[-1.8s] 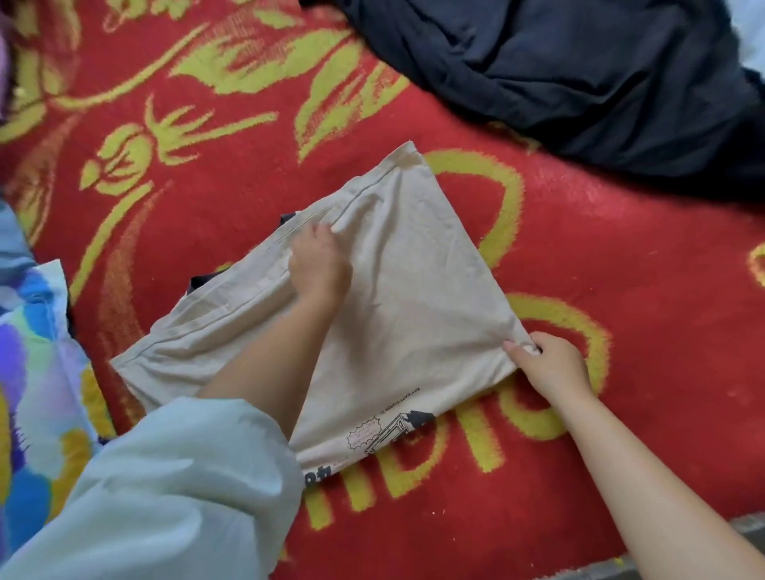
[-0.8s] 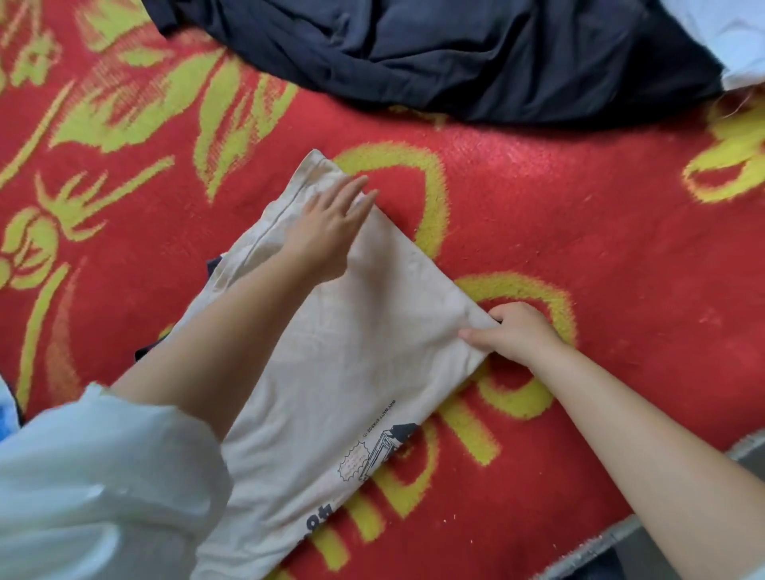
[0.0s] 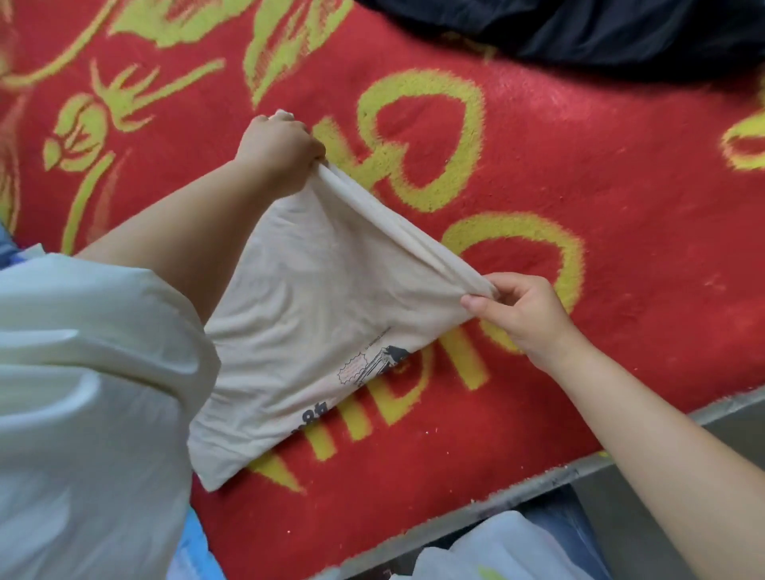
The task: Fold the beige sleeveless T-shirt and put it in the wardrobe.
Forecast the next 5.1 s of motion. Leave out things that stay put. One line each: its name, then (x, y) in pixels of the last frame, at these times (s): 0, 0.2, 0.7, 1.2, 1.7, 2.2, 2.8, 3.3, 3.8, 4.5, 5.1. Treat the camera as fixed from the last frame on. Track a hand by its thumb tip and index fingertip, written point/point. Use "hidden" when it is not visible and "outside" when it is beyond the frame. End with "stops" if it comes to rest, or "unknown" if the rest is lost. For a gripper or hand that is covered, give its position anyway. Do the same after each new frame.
beige printed T-shirt: (317, 293) (263, 330) (221, 347) (218, 348) (223, 346) (221, 454) (234, 374) (259, 363) (187, 400) (224, 394) outside
left hand: (300, 152)/(313, 155) (223, 211)/(237, 205) (106, 349)/(124, 349) (147, 421)/(154, 389) (207, 475)/(217, 456) outside/(160, 579) (151, 428)/(126, 407) (241, 367)/(212, 338) (131, 499)/(136, 481) (199, 445)/(204, 437) outside
right hand: (454, 302)/(452, 301) (351, 407)/(344, 402) (205, 512)/(213, 512) (243, 485)/(247, 474) (305, 389)/(301, 387) (328, 482)/(323, 482) (262, 361)/(281, 332) (254, 356)/(264, 356) (144, 456)/(155, 454) (182, 422)/(189, 402) outside

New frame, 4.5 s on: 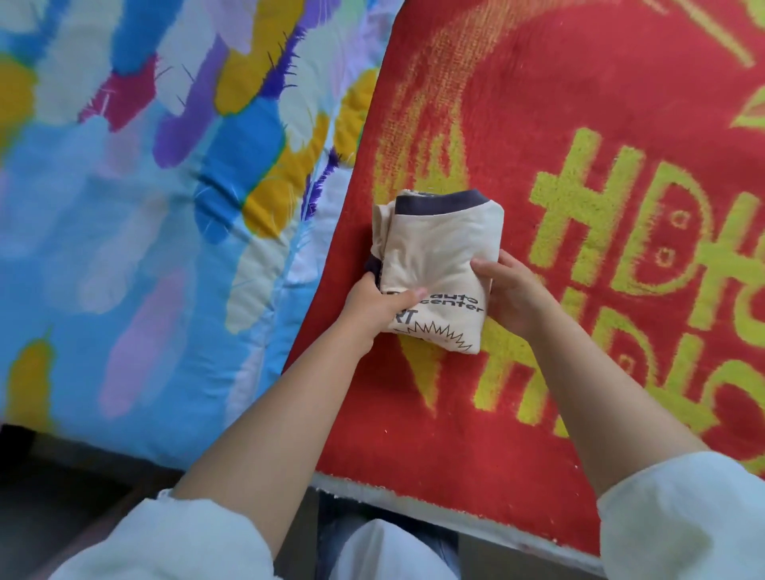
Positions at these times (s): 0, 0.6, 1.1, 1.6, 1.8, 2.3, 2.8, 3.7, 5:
beige printed T-shirt: (436, 265) (343, 495) hidden hidden hidden hidden hidden hidden hidden
left hand: (423, 295)/(397, 281) (288, 551)/(273, 513) unknown
right hand: (460, 270)/(455, 253) (352, 513)/(327, 444) unknown

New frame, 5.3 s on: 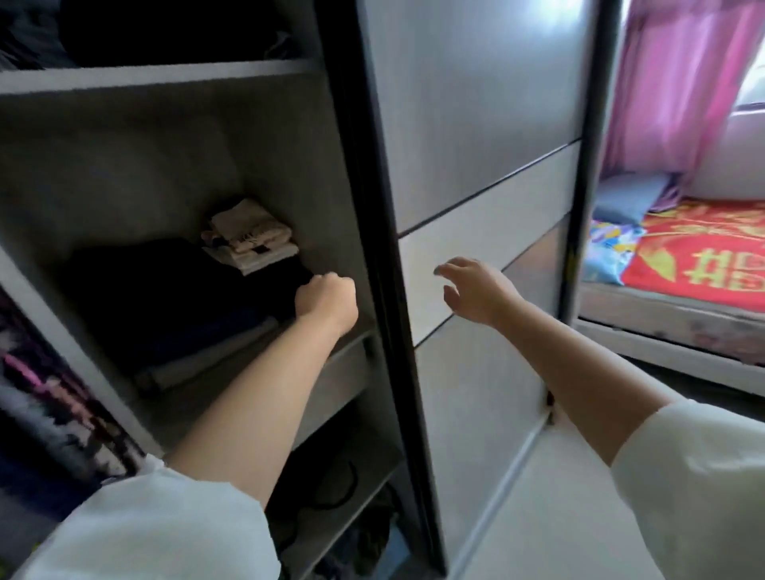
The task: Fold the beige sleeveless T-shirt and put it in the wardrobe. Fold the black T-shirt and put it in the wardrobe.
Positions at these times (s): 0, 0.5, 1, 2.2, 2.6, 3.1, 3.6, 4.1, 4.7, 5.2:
left hand: (336, 295)/(341, 293) outside/(752, 238) outside outside outside outside outside outside outside outside
right hand: (446, 281)/(431, 265) outside outside outside outside outside outside outside outside outside

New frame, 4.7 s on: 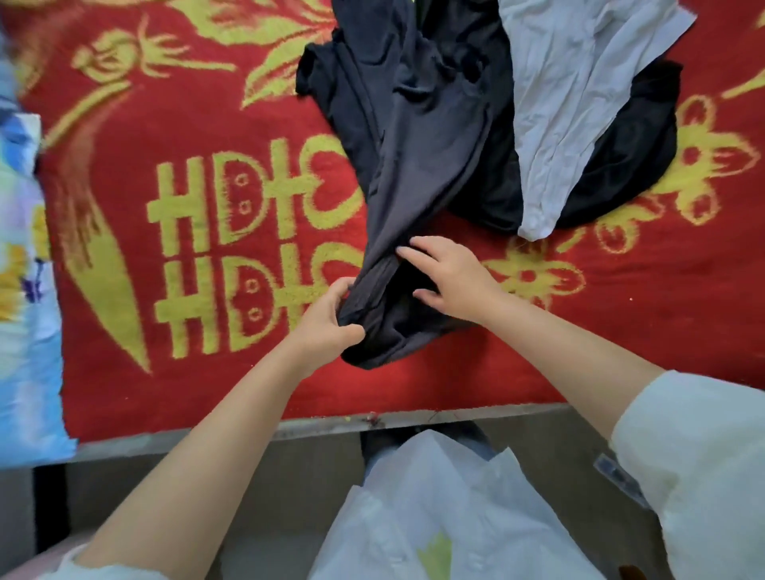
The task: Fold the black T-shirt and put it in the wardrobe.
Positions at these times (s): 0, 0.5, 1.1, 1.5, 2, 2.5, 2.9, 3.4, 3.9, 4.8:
black T-shirt: (406, 155) (271, 232) (130, 278) (34, 296) outside (32, 304) outside outside (92, 406) (231, 243)
left hand: (366, 329)/(379, 293) (83, 316)/(79, 336) unknown
right hand: (427, 304)/(415, 263) (322, 248)/(335, 231) unknown

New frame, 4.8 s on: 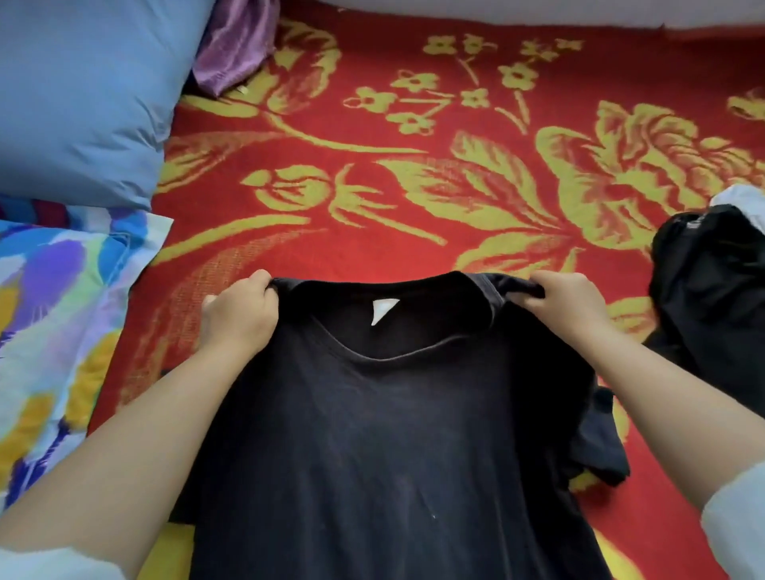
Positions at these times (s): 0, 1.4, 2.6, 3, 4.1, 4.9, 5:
black T-shirt: (388, 460) (447, 421) (457, 451) (439, 456) (460, 502) (486, 488) (490, 489)
left hand: (262, 279)/(263, 287) (451, 315)/(440, 290) (453, 315)/(440, 282) (513, 396)/(482, 369) (411, 336)/(411, 320) (527, 301)/(519, 315) (533, 300)/(527, 315)
right hand: (510, 289)/(540, 303) (481, 265)/(491, 288) (728, 396)/(727, 396) (642, 426)/(647, 446) (518, 407)/(526, 376) (585, 489)/(564, 452) (598, 498)/(576, 460)

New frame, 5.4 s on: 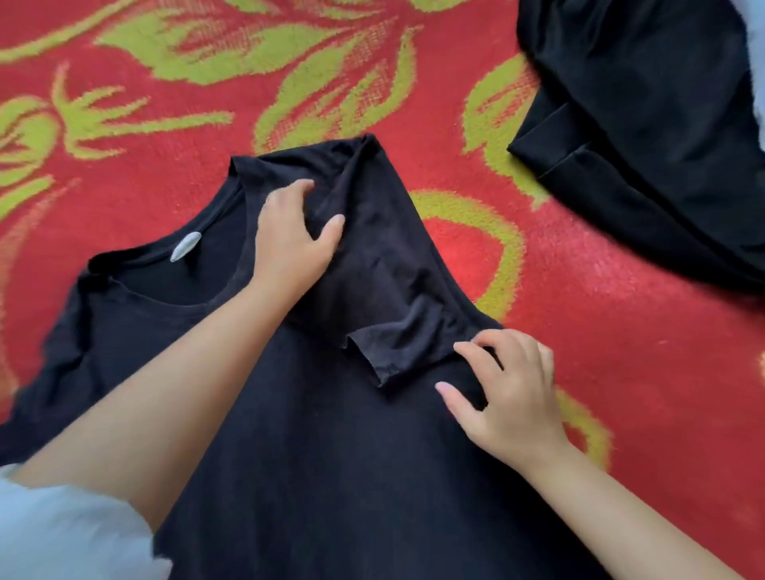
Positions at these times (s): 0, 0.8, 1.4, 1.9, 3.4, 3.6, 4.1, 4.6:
black T-shirt: (323, 425) (280, 452) (294, 487) (312, 477) outside outside outside outside
left hand: (340, 214)/(313, 184) (240, 296)/(250, 292) (237, 302)/(225, 302) (27, 530)/(22, 550) outside outside (142, 562)/(116, 527) outside
right hand: (443, 378)/(460, 342) (388, 417)/(404, 417) (403, 437)/(394, 428) (221, 509)/(218, 481) outside outside (137, 409)/(139, 394) (19, 368)/(26, 345)

